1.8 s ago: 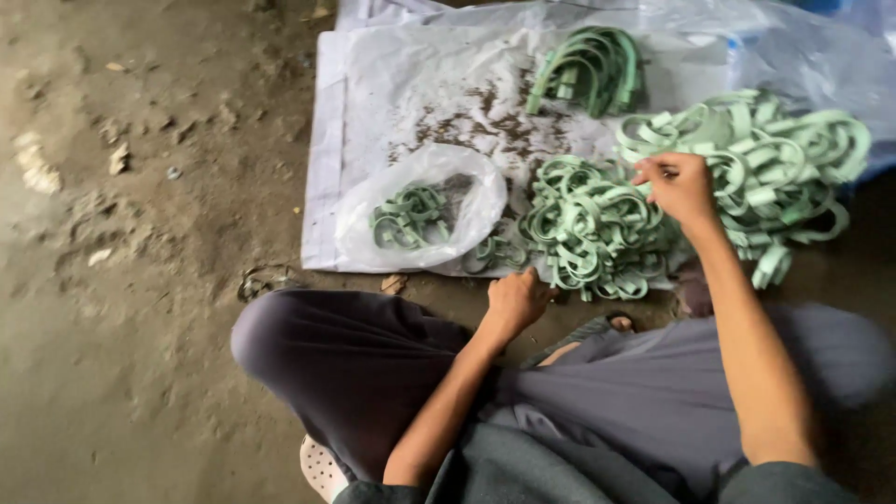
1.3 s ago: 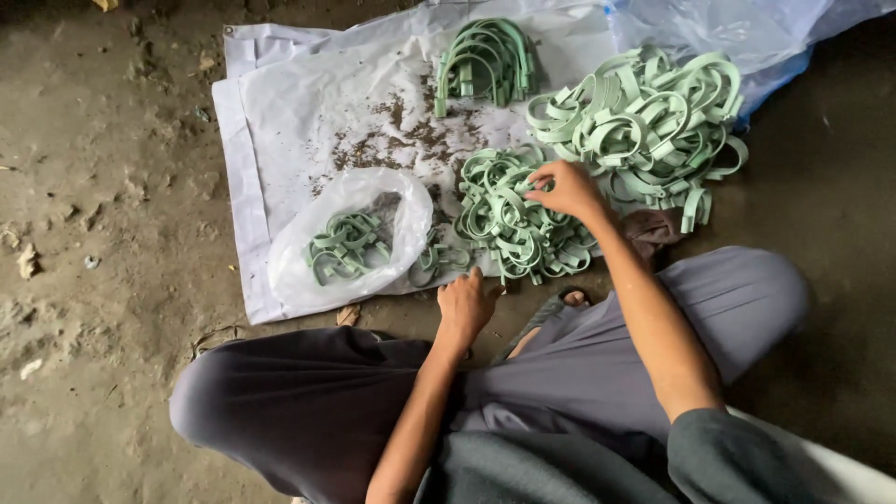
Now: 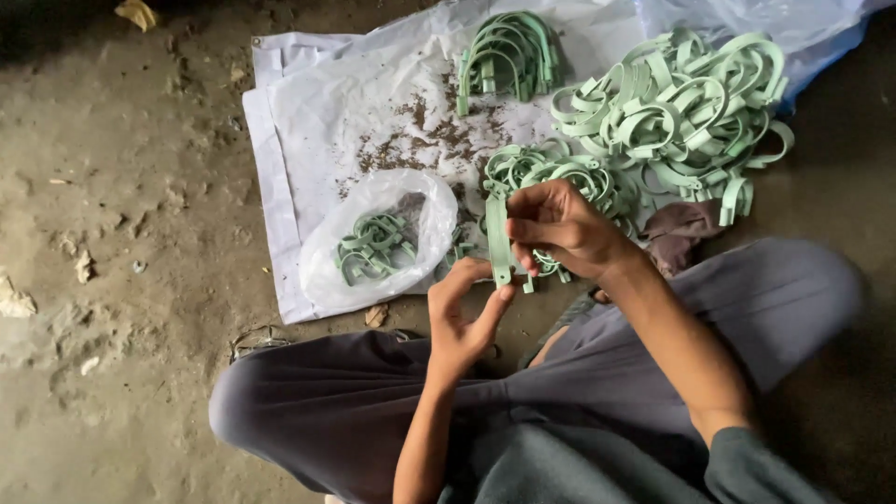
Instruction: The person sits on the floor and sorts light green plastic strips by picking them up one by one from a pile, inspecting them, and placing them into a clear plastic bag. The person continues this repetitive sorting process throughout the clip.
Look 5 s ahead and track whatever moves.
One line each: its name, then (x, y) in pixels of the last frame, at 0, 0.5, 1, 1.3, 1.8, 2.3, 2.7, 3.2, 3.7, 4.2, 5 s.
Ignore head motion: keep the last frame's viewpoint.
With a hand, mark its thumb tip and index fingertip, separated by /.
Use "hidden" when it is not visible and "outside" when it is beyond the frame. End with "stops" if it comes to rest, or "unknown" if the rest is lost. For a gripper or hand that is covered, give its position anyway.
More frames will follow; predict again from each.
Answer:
light green plastic strip: (498, 239) (509, 255) (507, 239) (491, 276) (497, 310) (481, 230) (446, 229) hidden hidden hidden hidden
light green plastic strip: hidden hidden hidden hidden hidden hidden hidden hidden hidden (580, 160) (493, 211)
left hand: (515, 286)/(508, 279) (508, 308)/(502, 287) (441, 253)/(427, 227) (442, 251)/(437, 227) (432, 272)/(452, 235) (469, 256)/(470, 239) (460, 261)/(437, 241) (503, 288)/(486, 299) (534, 323)/(517, 299) (528, 313)/(510, 291) (508, 244)/(515, 247)
right hand: (508, 228)/(499, 228) (520, 247)/(509, 254) (531, 268)/(527, 267) (526, 296)/(523, 291) (539, 321)/(517, 296) (488, 228)/(474, 207) (463, 237)/(465, 236) (473, 198)/(481, 186) (585, 190)/(583, 176) (587, 167)/(590, 164) (503, 187)/(499, 175)

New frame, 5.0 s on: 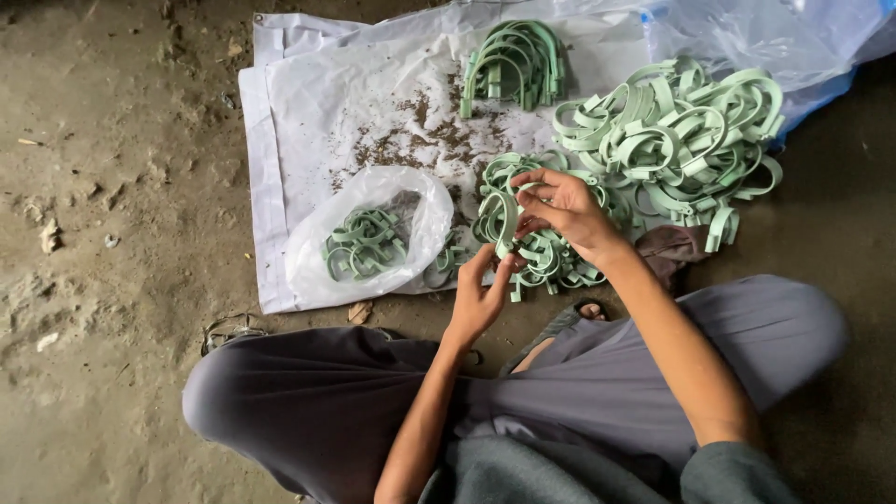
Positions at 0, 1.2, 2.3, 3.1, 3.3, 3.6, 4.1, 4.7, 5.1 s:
light green plastic strip: (503, 221) (526, 257) (442, 246) hidden hidden hidden hidden hidden hidden
light green plastic strip: hidden hidden hidden hidden hidden (583, 169) (561, 134) (525, 249) (501, 254)
left hand: (515, 256)/(522, 259) (473, 255)/(502, 252) (508, 298)/(499, 296) (531, 325)/(513, 303) (526, 324)/(507, 301) (524, 323)/(505, 302) (528, 282)/(515, 255) (503, 272)/(513, 265) (514, 294)/(510, 289)
right hand: (516, 198)/(511, 185) (568, 262)/(587, 234) (450, 257)/(432, 239) (593, 202)/(590, 187) (577, 193)/(566, 179) (576, 197)/(573, 193) (576, 151)/(576, 128) (533, 234)/(509, 227) (507, 236)/(494, 219)

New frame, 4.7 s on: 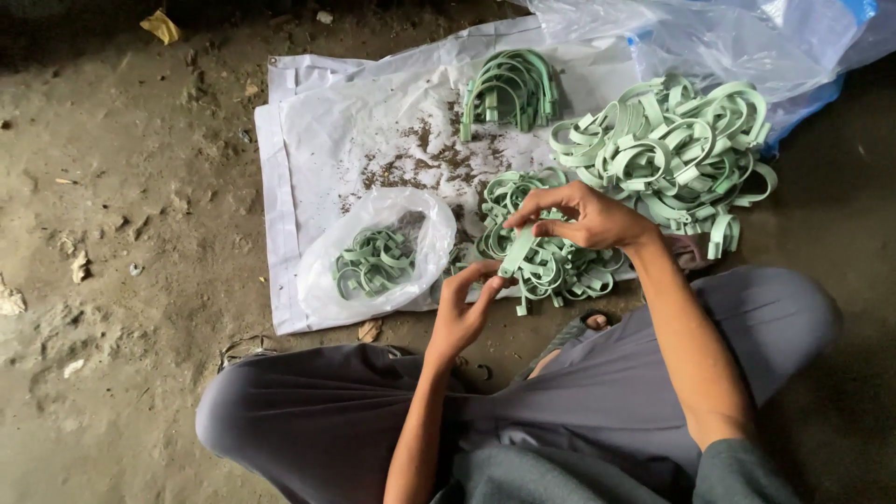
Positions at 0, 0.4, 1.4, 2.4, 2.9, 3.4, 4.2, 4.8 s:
light green plastic strip: (518, 251) (496, 256) (469, 217) hidden hidden hidden hidden hidden
light green plastic strip: hidden hidden hidden hidden hidden (595, 218) (520, 250) (515, 264)
left hand: (499, 274)/(509, 268) (509, 293)/(506, 288) (477, 268)/(497, 274) (529, 284)/(523, 310) (539, 296)/(531, 295) (532, 290)/(533, 294) (519, 284)/(529, 272) (523, 305)/(516, 293)
right hand: (523, 234)/(501, 229) (502, 240)/(489, 224) (496, 208)/(493, 202) (593, 216)/(592, 200) (582, 219)/(579, 209) (591, 217)/(603, 212) (530, 236)/(511, 221) (513, 247)/(497, 229)

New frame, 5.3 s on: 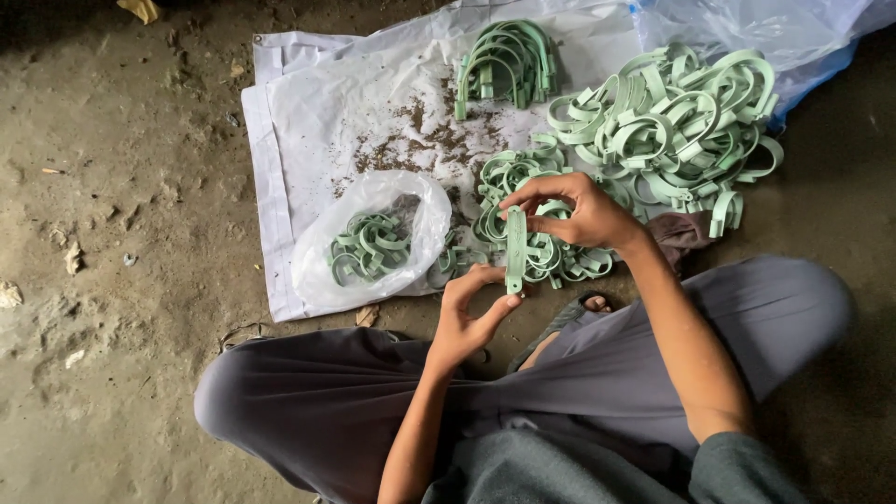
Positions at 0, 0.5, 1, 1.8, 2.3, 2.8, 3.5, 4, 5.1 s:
light green plastic strip: (515, 249) (524, 298) (494, 262) (447, 203) hidden hidden hidden hidden hidden
light green plastic strip: hidden hidden hidden hidden hidden (567, 111) (531, 104) (514, 164) (472, 201)
left hand: (519, 295)/(514, 281) (531, 364)/(517, 332) (488, 287)/(496, 297) (494, 272)/(499, 270) (481, 261)/(488, 266) (483, 249)/(491, 265) (483, 252)/(490, 261) (511, 261)/(473, 211) (444, 235)/(422, 210)
right hand: (514, 227)/(499, 205) (526, 263)/(511, 243) (509, 250)/(502, 229) (444, 217)/(444, 206) (550, 155)/(548, 154) (559, 146)/(558, 139) (530, 126)/(532, 115) (516, 204)/(523, 186) (474, 179)/(475, 173)

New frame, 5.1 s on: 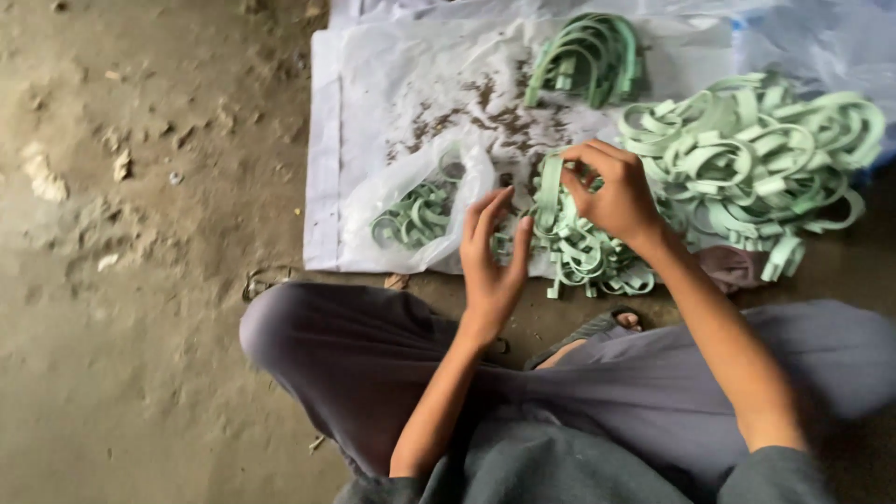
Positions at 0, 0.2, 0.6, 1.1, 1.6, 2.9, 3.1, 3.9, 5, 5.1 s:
light green plastic strip: (549, 190) (502, 201) hidden hidden hidden hidden hidden hidden hidden hidden
light green plastic strip: hidden hidden hidden hidden hidden (614, 215) (615, 213) (573, 243) (565, 244) (565, 246)
left hand: (524, 218)/(509, 188) (549, 249)/(538, 230) (558, 268)/(553, 257) (534, 249)/(530, 238) (491, 235)/(452, 197) (559, 349)/(551, 323) (561, 348)/(554, 322) (581, 277)/(592, 279) (548, 261)/(569, 240) (548, 264)/(570, 245)
right hand: (557, 168)/(560, 161) (516, 191)/(519, 185) (466, 175)/(474, 161) (458, 145)/(465, 155) (589, 199)/(593, 166) (618, 227)/(618, 216) (617, 226)/(625, 216) (595, 220)/(586, 205) (592, 277)/(624, 248) (588, 281)/(622, 254)

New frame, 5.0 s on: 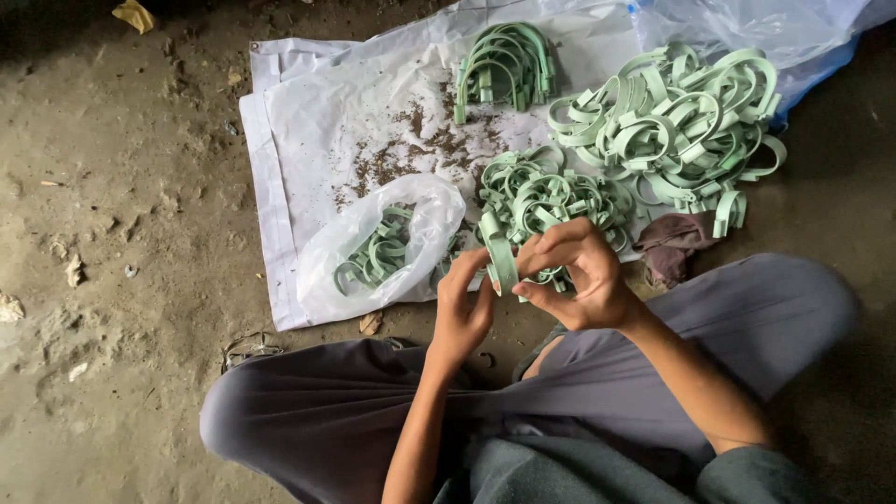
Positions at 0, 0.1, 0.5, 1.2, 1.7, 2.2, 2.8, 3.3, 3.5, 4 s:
light green plastic strip: (498, 253) (499, 255) (490, 219) (381, 309) (381, 309) (395, 301) (368, 276) hidden hidden hidden
left hand: (488, 273)/(499, 250) (489, 275)/(502, 254) (508, 280)/(497, 268) (528, 315)/(511, 293) (536, 333)/(513, 323) (536, 336)/(519, 327) (534, 326)/(517, 320) (537, 331)/(515, 316) (532, 330)/(512, 307) (411, 277)/(400, 268)
right hand: (519, 283)/(540, 251) (516, 288)/(538, 258) (497, 237)/(498, 207) (482, 248)/(468, 226) (487, 276)/(483, 271) (407, 300)/(419, 296) (375, 272)/(376, 268) (414, 286)/(402, 288) (420, 295)/(409, 295) (451, 236)/(442, 237)

